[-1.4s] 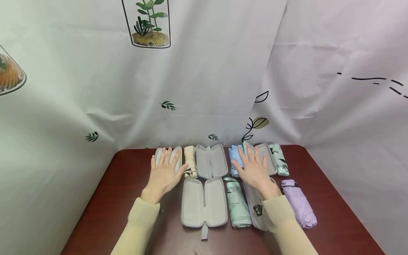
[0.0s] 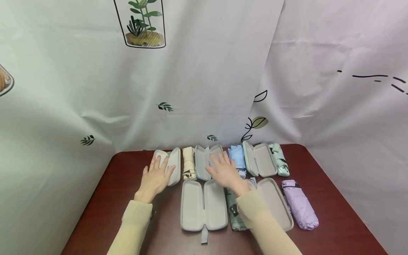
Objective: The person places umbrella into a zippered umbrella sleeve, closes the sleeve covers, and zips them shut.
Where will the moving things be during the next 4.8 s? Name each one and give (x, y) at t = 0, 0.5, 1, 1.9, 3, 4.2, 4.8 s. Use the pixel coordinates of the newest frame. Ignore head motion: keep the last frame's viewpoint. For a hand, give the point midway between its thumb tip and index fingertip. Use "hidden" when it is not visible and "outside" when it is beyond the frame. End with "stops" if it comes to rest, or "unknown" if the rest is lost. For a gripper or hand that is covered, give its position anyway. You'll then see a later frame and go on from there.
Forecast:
cream folded umbrella: (189, 163) (189, 163) (189, 163) (189, 163) (185, 164) (170, 154) (172, 162)
left hand: (166, 163) (159, 163) (151, 161) (146, 165) stops
right hand: (206, 161) (189, 163) (181, 159) (178, 158) (182, 163) (166, 149) (168, 155)

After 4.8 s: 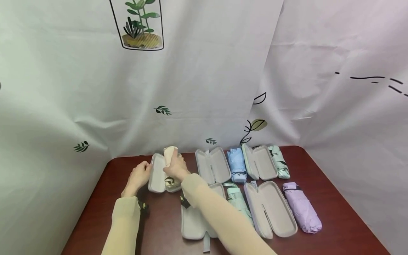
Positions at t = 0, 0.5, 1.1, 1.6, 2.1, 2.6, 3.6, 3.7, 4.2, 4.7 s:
cream folded umbrella: (171, 167) (175, 170) (175, 171) (175, 172) (176, 172) (177, 173) stops
right hand: (166, 159) (171, 163) (170, 163) (172, 165) (171, 167) (172, 168) (172, 169) (173, 169) (174, 168) (180, 165)

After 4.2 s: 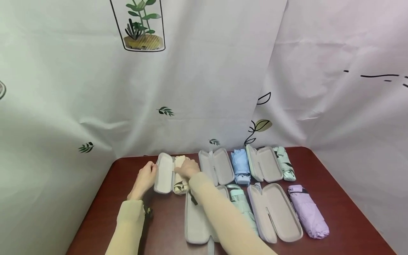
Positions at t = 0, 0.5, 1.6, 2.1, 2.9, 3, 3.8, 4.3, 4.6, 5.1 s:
cream zippered umbrella case: (173, 174) (172, 174) (172, 174) (173, 174) (179, 173) stops
left hand: (151, 168) (150, 167) (150, 168) (154, 165) (165, 165) (166, 166) (170, 168) stops
right hand: (177, 169) (183, 165) (188, 172) (189, 172) (189, 172) (189, 173) (182, 164) (181, 169) (181, 170) (179, 166)

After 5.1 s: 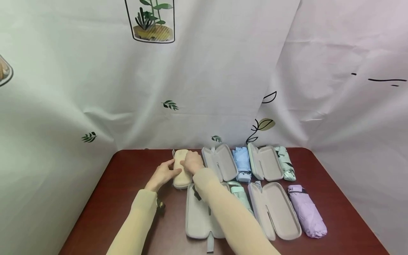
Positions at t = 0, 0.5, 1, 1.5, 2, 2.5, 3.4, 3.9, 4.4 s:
left hand: (174, 165) (174, 165) (173, 166) (172, 186) (167, 192) (162, 189) (159, 193) stops
right hand: (181, 161) (173, 164) (173, 171) (175, 170) (175, 170) (178, 171) (176, 173) (174, 174) (179, 169)

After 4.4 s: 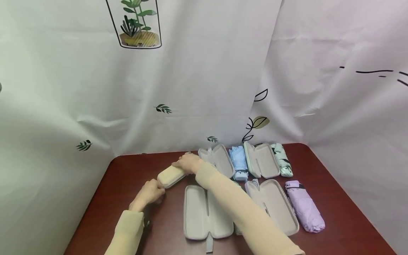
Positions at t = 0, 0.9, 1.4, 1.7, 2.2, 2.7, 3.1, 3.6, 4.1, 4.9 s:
left hand: (158, 197) (165, 197) (162, 193) (160, 191) (162, 190) (164, 189) (166, 189) (166, 190) (163, 189) (162, 189)
right hand: (176, 171) (175, 172) (175, 176) (178, 174) (179, 177) (176, 177) (176, 174) (171, 170) (170, 176) (174, 180)

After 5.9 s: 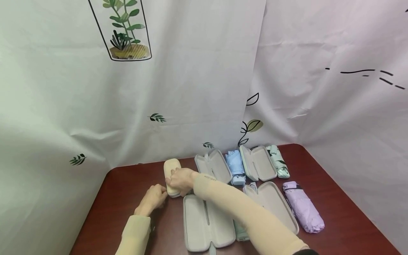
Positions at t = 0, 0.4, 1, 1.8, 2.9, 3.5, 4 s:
right hand: (172, 190) (172, 188) (169, 185) (168, 181) (171, 179) (177, 184) (178, 179)

